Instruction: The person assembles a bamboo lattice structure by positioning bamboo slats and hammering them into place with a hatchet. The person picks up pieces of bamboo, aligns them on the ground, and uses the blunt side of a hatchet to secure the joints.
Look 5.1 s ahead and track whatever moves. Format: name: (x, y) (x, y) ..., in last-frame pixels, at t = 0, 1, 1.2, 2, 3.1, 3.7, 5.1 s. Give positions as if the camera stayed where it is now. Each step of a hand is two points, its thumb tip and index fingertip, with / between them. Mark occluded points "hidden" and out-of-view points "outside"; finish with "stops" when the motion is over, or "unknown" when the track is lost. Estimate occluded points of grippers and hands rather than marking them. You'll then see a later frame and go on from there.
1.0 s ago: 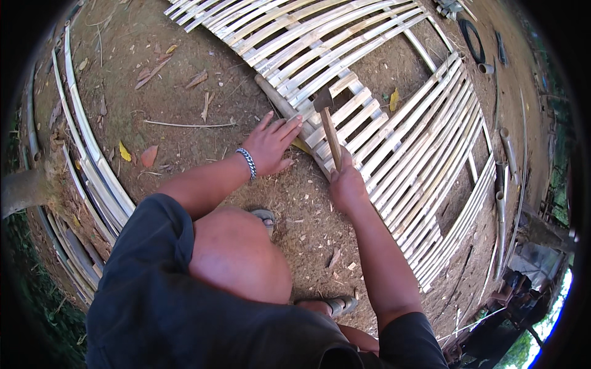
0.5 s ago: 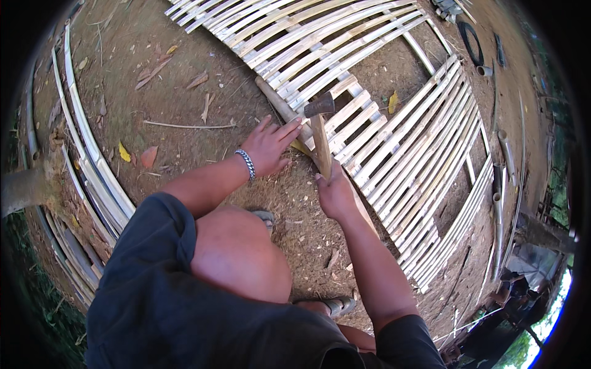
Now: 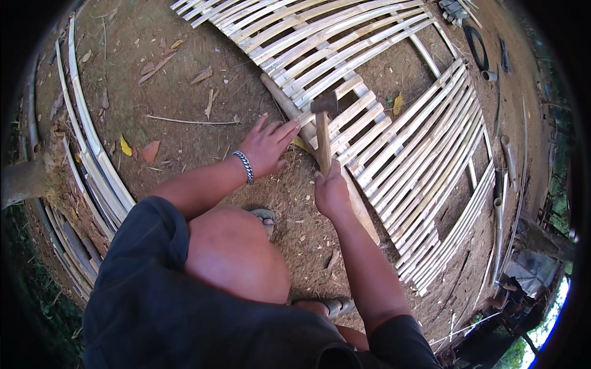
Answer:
wooden-handled hatchet: (323, 131) (357, 241) (326, 246) (323, 247) (323, 247) (320, 244) (441, 127)
thick short bamboo log: (317, 154) (317, 154) (317, 154) (366, 122) hidden hidden hidden
left hand: (284, 161)/(295, 124) (297, 129)/(288, 119) (298, 114)/(293, 122) (297, 105)/(295, 115) (283, 112)/(282, 119) (349, 143)/(364, 121) (355, 157)/(369, 132)
right hand: (326, 169)/(339, 159) (350, 263)/(361, 253) (325, 273)/(338, 258) (371, 214)/(385, 209) (348, 218)/(363, 216) (315, 272)/(327, 257) (410, 156)/(419, 154)

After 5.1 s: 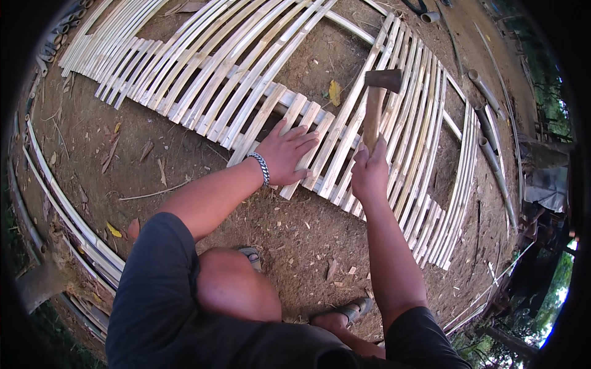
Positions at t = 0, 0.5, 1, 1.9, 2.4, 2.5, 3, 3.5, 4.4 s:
wooden-handled hatchet: (375, 106) (348, 252) (342, 247) stops
left hand: (308, 171)/(314, 139) (283, 208)/(279, 202) (262, 154)/(269, 154) (258, 158)/(265, 156) (260, 198)/(227, 198) (260, 193)/(224, 186) (312, 167)/(319, 129) stops
right hand: (362, 147)/(374, 139) (341, 273)/(351, 260) (335, 206)/(353, 193) (336, 190)/(352, 181) stops

